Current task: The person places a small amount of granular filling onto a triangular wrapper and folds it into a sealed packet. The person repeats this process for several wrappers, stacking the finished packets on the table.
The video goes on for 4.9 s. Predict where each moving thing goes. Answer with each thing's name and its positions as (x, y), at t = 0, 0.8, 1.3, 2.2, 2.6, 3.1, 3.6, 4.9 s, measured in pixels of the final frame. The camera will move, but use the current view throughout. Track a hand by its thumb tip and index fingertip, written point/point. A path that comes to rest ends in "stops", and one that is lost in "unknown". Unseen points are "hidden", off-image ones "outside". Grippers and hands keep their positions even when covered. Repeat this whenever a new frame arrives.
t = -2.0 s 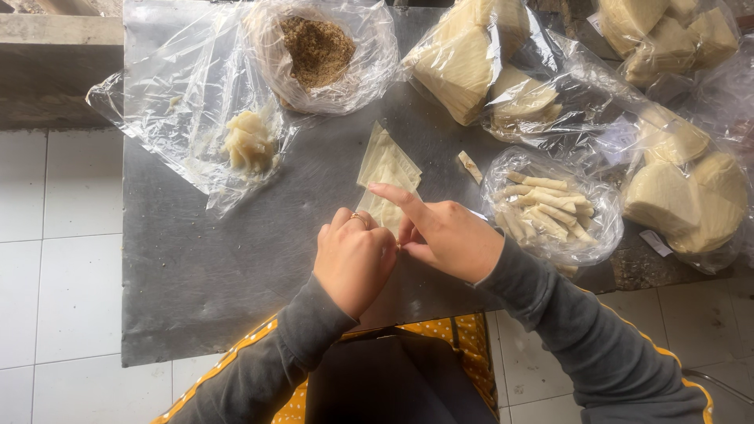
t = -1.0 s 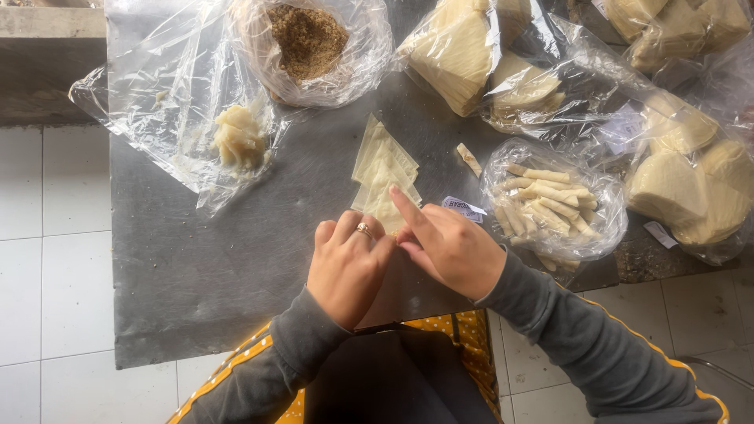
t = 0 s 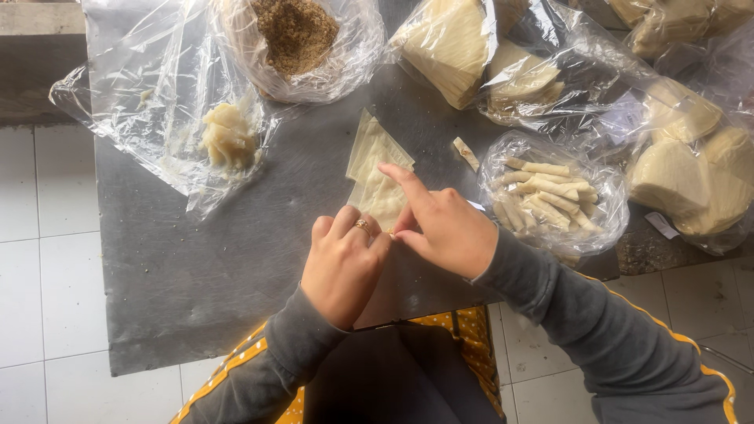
left hand: (374, 248)/(380, 241) (379, 244)/(383, 244) (382, 234)/(378, 240) (378, 228)/(375, 236) (377, 225)/(379, 225) (375, 225)/(378, 230) (375, 221)/(378, 222) (367, 208)/(373, 212)
right hand: (400, 233)/(383, 161) (396, 240)/(388, 178) (404, 239)/(401, 159) (401, 229)/(397, 149) (400, 233)/(387, 183) (398, 223)/(385, 154) (398, 225)/(386, 172) (402, 219)/(406, 170)

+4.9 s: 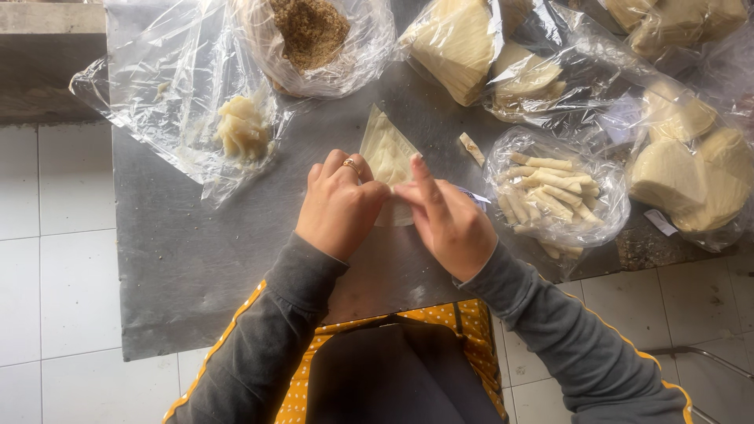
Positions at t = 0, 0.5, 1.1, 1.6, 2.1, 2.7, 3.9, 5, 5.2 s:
pale wrapper rolled around filling: (392, 190) (390, 186) (386, 172) (391, 160) (462, 201) (535, 339) hidden hidden hidden
left hand: (376, 196)/(381, 200) (374, 190)/(379, 193) (378, 200)/(364, 167) (376, 201)/(362, 172) (381, 199)/(359, 177) (503, 360)/(538, 346) (134, 311)/(141, 310) (371, 256)/(400, 238) (367, 252)/(404, 235)
right hand: (410, 205)/(416, 152) (414, 200)/(422, 148) (403, 183)/(417, 129) (405, 161)/(440, 88) (485, 216)/(590, 140) (537, 337)/(740, 327) (593, 230)/(673, 186) (433, 243)/(419, 207) (432, 246)/(416, 211)

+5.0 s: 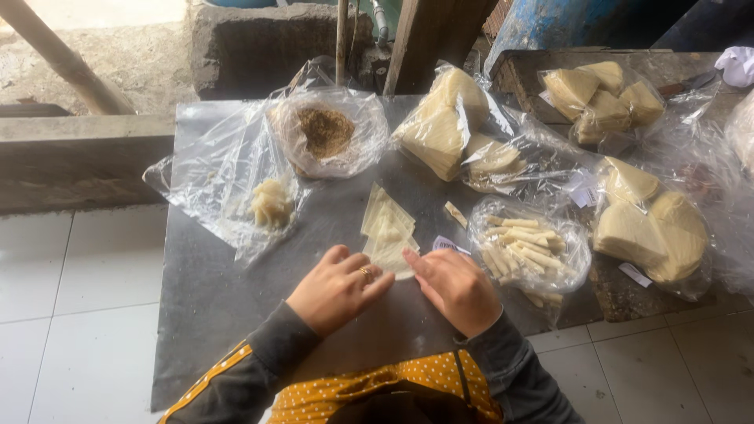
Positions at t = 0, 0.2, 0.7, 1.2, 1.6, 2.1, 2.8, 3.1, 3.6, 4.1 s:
thin triangular wrapper: (390, 260) (391, 259) (395, 257) (395, 261) (394, 266) (398, 276) stops
pale triangular wrapper piece: (388, 239) (388, 239) (388, 239) (388, 239) (388, 239) (389, 235) (393, 232) (395, 229) (385, 207) (387, 209)
left hand: (371, 290)/(394, 274) (368, 289)/(397, 272) (372, 284)/(400, 254) (372, 291)/(400, 265) (371, 273)/(375, 245) (363, 267)/(378, 242) (382, 248)/(391, 248) (382, 247)/(393, 251) (387, 231)/(391, 228) (371, 194)/(386, 183)
right hand: (421, 279)/(406, 247) (421, 281)/(404, 251) (419, 276)/(410, 241) (418, 281)/(414, 240) (418, 282)/(414, 250) (425, 289)/(420, 260) stops

